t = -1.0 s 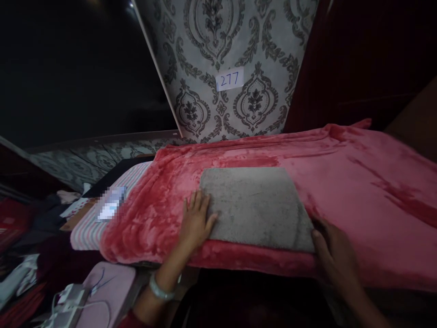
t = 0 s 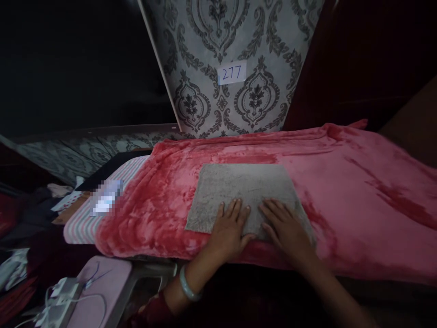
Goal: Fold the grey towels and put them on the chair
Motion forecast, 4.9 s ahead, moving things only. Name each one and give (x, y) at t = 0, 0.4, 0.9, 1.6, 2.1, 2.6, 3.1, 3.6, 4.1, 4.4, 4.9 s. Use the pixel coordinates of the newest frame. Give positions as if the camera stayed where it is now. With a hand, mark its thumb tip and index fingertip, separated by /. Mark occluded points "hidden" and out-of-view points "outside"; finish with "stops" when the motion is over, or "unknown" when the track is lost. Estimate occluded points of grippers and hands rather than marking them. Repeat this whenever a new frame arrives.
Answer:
left hand: (253, 235)/(248, 207) (229, 226)/(218, 202) (255, 200)/(251, 181) (219, 171)/(212, 166) (246, 199)/(241, 179) (218, 194)/(212, 180) (217, 191)/(214, 180) (204, 194)/(209, 182) (204, 193)/(208, 182) (213, 202)/(212, 188) (222, 220)/(221, 201)
right hand: (267, 222)/(259, 206) (263, 224)/(256, 207) (256, 183)/(246, 171) (250, 183)/(246, 173) (249, 182)/(246, 173) (214, 179)/(211, 170) (257, 170)/(259, 163) (199, 208)/(199, 189) (284, 211)/(288, 195) (255, 219)/(251, 200) (271, 234)/(273, 211)

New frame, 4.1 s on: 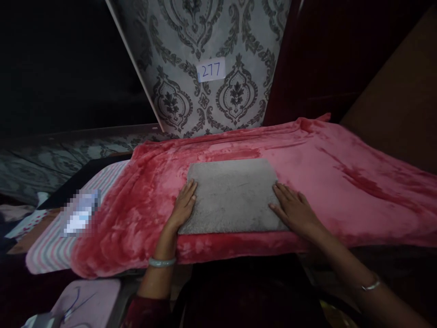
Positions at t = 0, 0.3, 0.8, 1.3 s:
left hand: (193, 196)/(197, 184) (203, 203)/(201, 189) (214, 220)/(211, 201) (183, 196)/(179, 189)
right hand: (270, 203)/(272, 187) (245, 215)/(240, 197) (261, 226)/(261, 204) (284, 195)/(279, 182)

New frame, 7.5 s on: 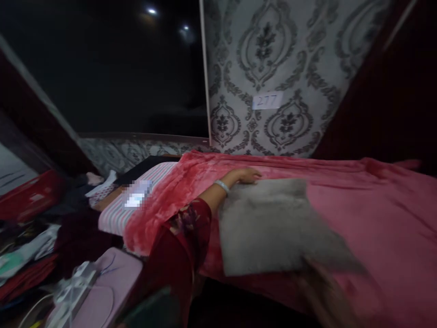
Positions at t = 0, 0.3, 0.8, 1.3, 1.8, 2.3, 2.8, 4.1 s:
left hand: (255, 185)/(262, 181) (252, 185)/(253, 188) (252, 184)/(249, 186) (252, 185)/(249, 186) (252, 183)/(249, 185) (281, 213)/(278, 196) (244, 209)/(239, 194) (230, 198)/(225, 189)
right hand: (305, 261)/(304, 244) (327, 247)/(319, 239) (348, 240)/(372, 224) (269, 234)/(267, 213) (262, 253)/(261, 224) (295, 209)/(286, 193) (285, 213)/(282, 198) (278, 188)/(282, 180)

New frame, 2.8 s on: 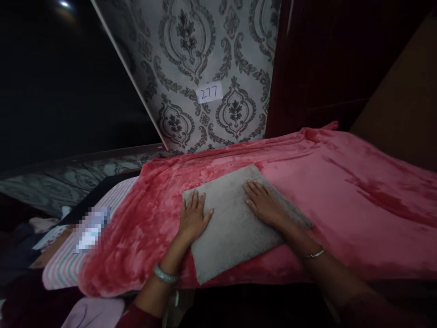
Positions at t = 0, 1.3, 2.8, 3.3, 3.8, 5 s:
folded grey towel: (236, 217) (236, 217) (229, 210) stops
left hand: (211, 209)/(204, 195) (194, 203)/(190, 194) (188, 184)/(176, 169) (196, 187)/(193, 182) (240, 195)/(237, 181) (226, 228)/(218, 206)
right hand: (248, 200)/(243, 186) (239, 177)/(241, 169) (266, 175)/(264, 174) (271, 185)/(273, 171) (245, 192)/(246, 180) (245, 191)/(248, 179)

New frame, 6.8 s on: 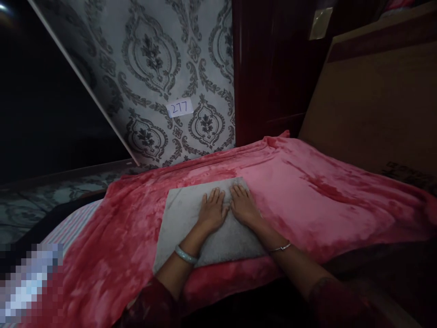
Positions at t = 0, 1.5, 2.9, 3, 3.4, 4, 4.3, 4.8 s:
left hand: (227, 206)/(224, 192) (177, 197)/(174, 192) (225, 263)/(222, 236) (214, 263)/(210, 237) (173, 260)/(173, 244) (167, 225)/(167, 219) (169, 221)/(172, 218) (175, 218)/(177, 217)
right hand: (231, 201)/(229, 188) (226, 191)/(225, 183) (238, 248)/(232, 224) (237, 251)/(233, 225) (252, 257)/(244, 229) (259, 213)/(253, 200) (253, 204)/(248, 202) (245, 202)/(239, 198)

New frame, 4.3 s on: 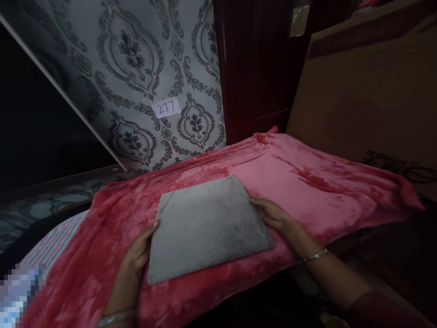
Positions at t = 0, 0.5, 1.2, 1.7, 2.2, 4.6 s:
folded grey towel: (206, 226) (206, 227) (217, 212) (222, 215) (221, 221) (263, 198)
left hand: (162, 227)/(166, 224) (168, 224)/(170, 223) (172, 177)/(170, 172) (196, 149)/(195, 148) unknown
right hand: (247, 202)/(242, 201) (239, 201)/(234, 197) (266, 211)/(261, 197) (266, 255)/(262, 237) (292, 222)/(288, 218) (293, 205)/(276, 189)

